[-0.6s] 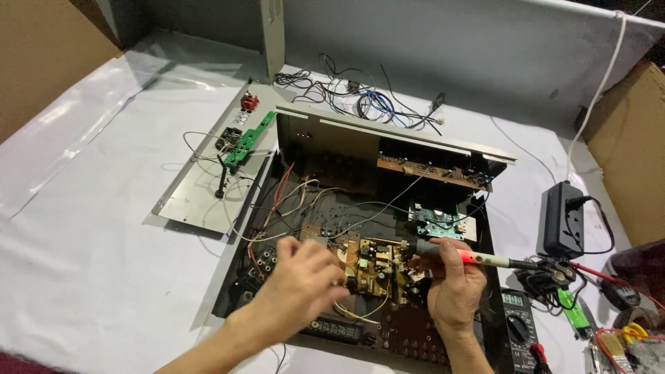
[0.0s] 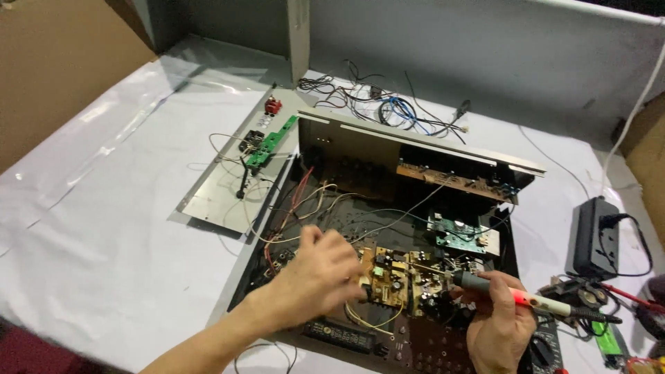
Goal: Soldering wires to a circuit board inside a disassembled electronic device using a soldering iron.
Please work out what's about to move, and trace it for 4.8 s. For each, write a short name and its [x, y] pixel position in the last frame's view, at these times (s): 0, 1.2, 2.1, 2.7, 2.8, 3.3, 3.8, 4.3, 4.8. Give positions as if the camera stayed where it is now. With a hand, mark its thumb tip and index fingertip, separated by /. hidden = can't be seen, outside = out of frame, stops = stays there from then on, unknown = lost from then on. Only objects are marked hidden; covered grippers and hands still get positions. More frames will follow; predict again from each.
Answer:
left hand: [366, 299]/[367, 278] [373, 321]/[369, 318] stops
right hand: [498, 278]/[483, 276] [488, 284]/[473, 287] stops

